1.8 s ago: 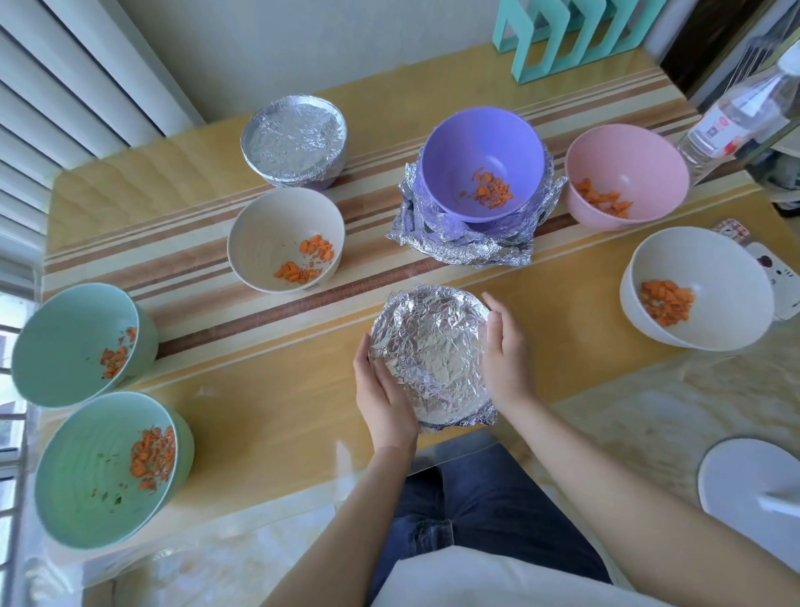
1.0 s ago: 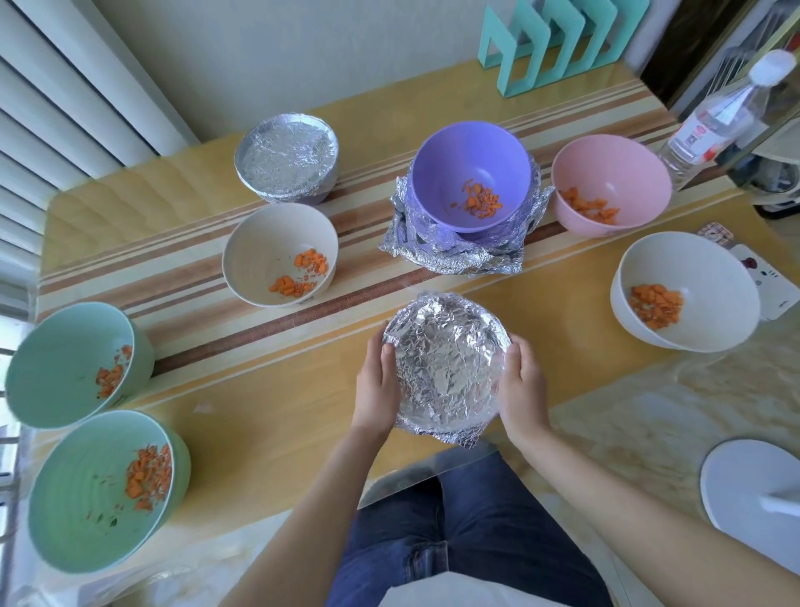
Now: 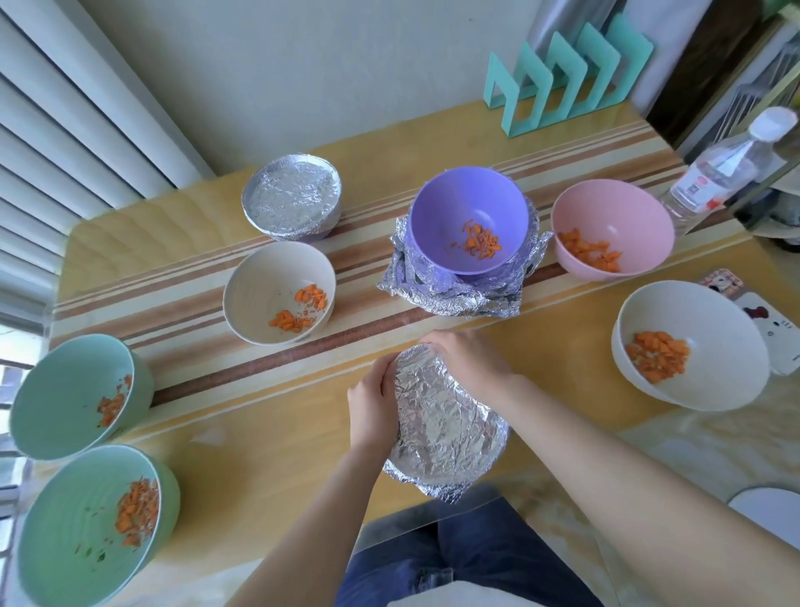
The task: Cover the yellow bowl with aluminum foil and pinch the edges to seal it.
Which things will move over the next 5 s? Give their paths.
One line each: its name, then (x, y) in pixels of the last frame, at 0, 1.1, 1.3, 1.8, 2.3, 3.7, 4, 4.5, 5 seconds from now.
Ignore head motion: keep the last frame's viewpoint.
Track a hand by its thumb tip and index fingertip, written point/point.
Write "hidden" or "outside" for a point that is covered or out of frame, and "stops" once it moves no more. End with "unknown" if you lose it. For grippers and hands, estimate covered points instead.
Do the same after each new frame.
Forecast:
foil-covered yellow bowl: (444, 418) (452, 425) (460, 435) (462, 436) (465, 442) stops
left hand: (390, 364)/(402, 356) (391, 371)/(402, 371) (387, 401)/(398, 384) (407, 370)/(420, 364) (417, 371)/(425, 371) (405, 384)/(413, 377) (413, 385)/(420, 375) (417, 373)/(424, 371) (404, 384)/(413, 382)
right hand: (439, 344)/(421, 331) (452, 349)/(422, 339) (439, 352)/(422, 347) (462, 358)/(432, 350) (459, 362)/(428, 359) (464, 361)/(447, 350) (471, 366)/(445, 351) (461, 365)/(430, 356) (474, 368)/(446, 353)

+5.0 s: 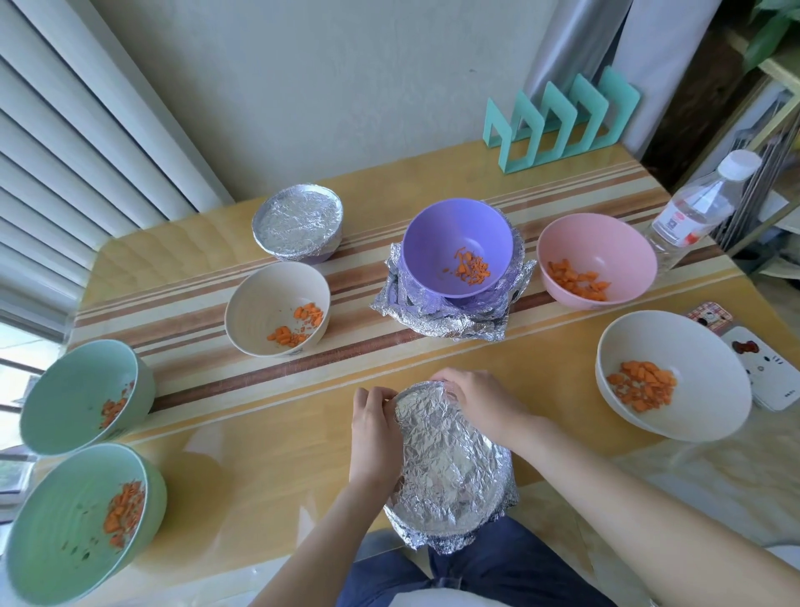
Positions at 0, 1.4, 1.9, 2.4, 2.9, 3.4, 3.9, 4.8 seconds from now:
left hand: (386, 400)/(395, 399) (396, 396)/(403, 395) (387, 406)/(394, 407) (410, 395)/(416, 394) (401, 401)/(411, 399) (402, 397)/(412, 396) (397, 399)/(407, 398) (403, 392)/(408, 394)
right hand: (455, 387)/(429, 372) (452, 386)/(434, 372) (454, 386)/(437, 370) (439, 388)/(423, 389) (443, 388)/(417, 389) (436, 390)/(420, 389) (435, 385)/(422, 385) (449, 385)/(426, 384)

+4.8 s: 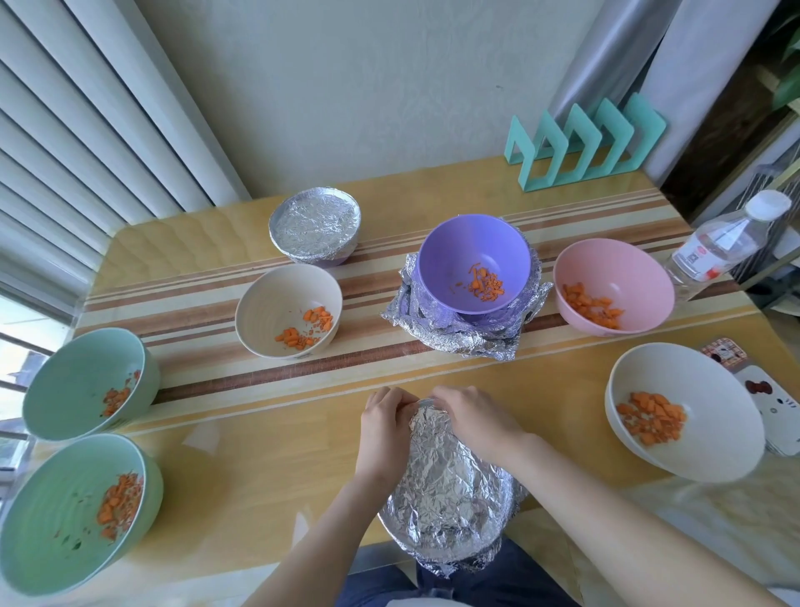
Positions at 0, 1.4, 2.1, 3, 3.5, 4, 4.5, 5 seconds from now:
right hand: (457, 403)/(432, 399) (461, 405)/(433, 386) (466, 405)/(435, 398) (441, 394)/(433, 390) (449, 392)/(434, 379) (447, 392)/(437, 390) (451, 399)/(427, 399) (433, 392)/(422, 398)

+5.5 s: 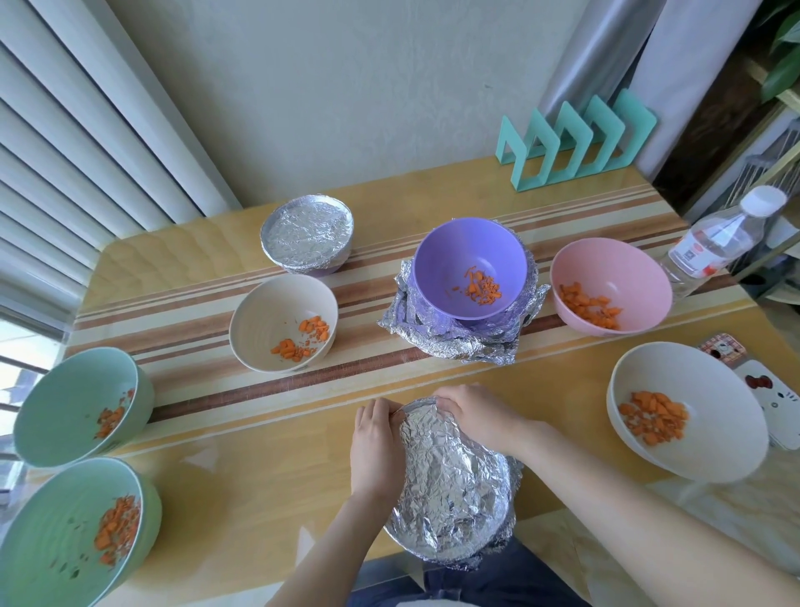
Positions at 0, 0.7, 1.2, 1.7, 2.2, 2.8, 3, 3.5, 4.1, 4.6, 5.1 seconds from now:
foil-covered yellow bowl: (449, 482) (449, 482) (452, 483) (452, 484) (451, 488) (456, 486) (460, 486) (460, 490) (451, 494) (442, 498) (424, 494)
left hand: (394, 412)/(400, 416) (402, 405)/(404, 412) (391, 418)/(401, 415) (401, 412)/(413, 409) (398, 423)/(413, 406) (400, 415)/(415, 409) (402, 416)/(417, 404) (405, 418)/(413, 408) (392, 427)/(402, 422) (395, 425)/(408, 422) (387, 422)/(404, 410)
right hand: (443, 399)/(433, 400) (434, 399)/(437, 409) (446, 402)/(437, 403) (455, 408)/(430, 401) (452, 410)/(444, 421) (448, 405)/(425, 400) (456, 403)/(432, 405) (434, 404)/(432, 411) (463, 423)/(440, 401) (449, 423)/(426, 410) (421, 412)/(420, 414)

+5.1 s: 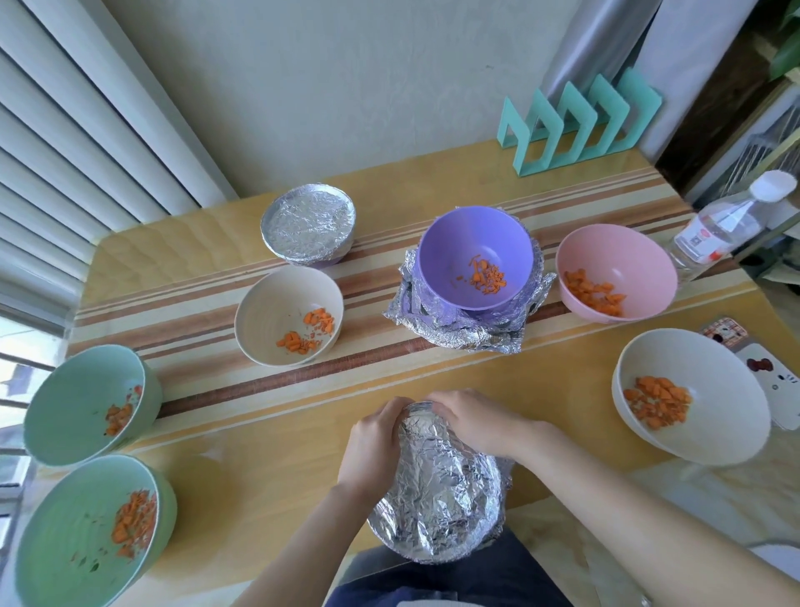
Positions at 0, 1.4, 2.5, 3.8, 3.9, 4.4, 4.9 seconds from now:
foil-covered yellow bowl: (436, 483) (419, 468) (417, 472) (417, 477) (418, 478) (419, 482) (418, 492)
left hand: (397, 413)/(414, 402) (363, 407)/(379, 405) (387, 403)/(406, 388) (380, 406)/(381, 404) (376, 411)/(380, 412) (387, 406)/(391, 409) (391, 412)/(395, 413)
right hand: (432, 403)/(429, 405) (431, 393)/(425, 392) (431, 403)/(423, 400) (426, 405)/(411, 388) (415, 401)/(408, 389) (427, 409)/(406, 398) (412, 409)/(400, 410)

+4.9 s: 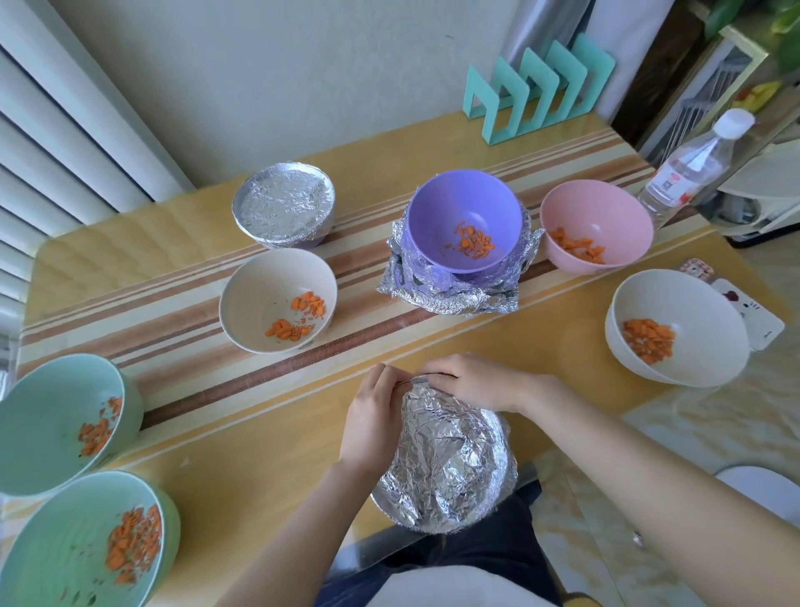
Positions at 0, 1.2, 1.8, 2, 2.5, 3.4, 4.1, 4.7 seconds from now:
foil-covered yellow bowl: (441, 456) (430, 439) (429, 441) (429, 441) (431, 441) (434, 449) (435, 446) (436, 457)
left hand: (403, 381)/(407, 382) (366, 387)/(368, 373) (385, 373)/(400, 362) (384, 376)/(401, 360) (376, 380)/(386, 388) (382, 382)/(393, 378) (380, 382)/(391, 377) (392, 386)/(402, 391)
right hand: (424, 375)/(410, 379) (437, 367)/(434, 369) (447, 373)/(427, 369) (442, 369)/(425, 370) (440, 373)/(411, 356) (431, 374)/(410, 374) (425, 367)/(419, 372) (427, 377)/(413, 374)

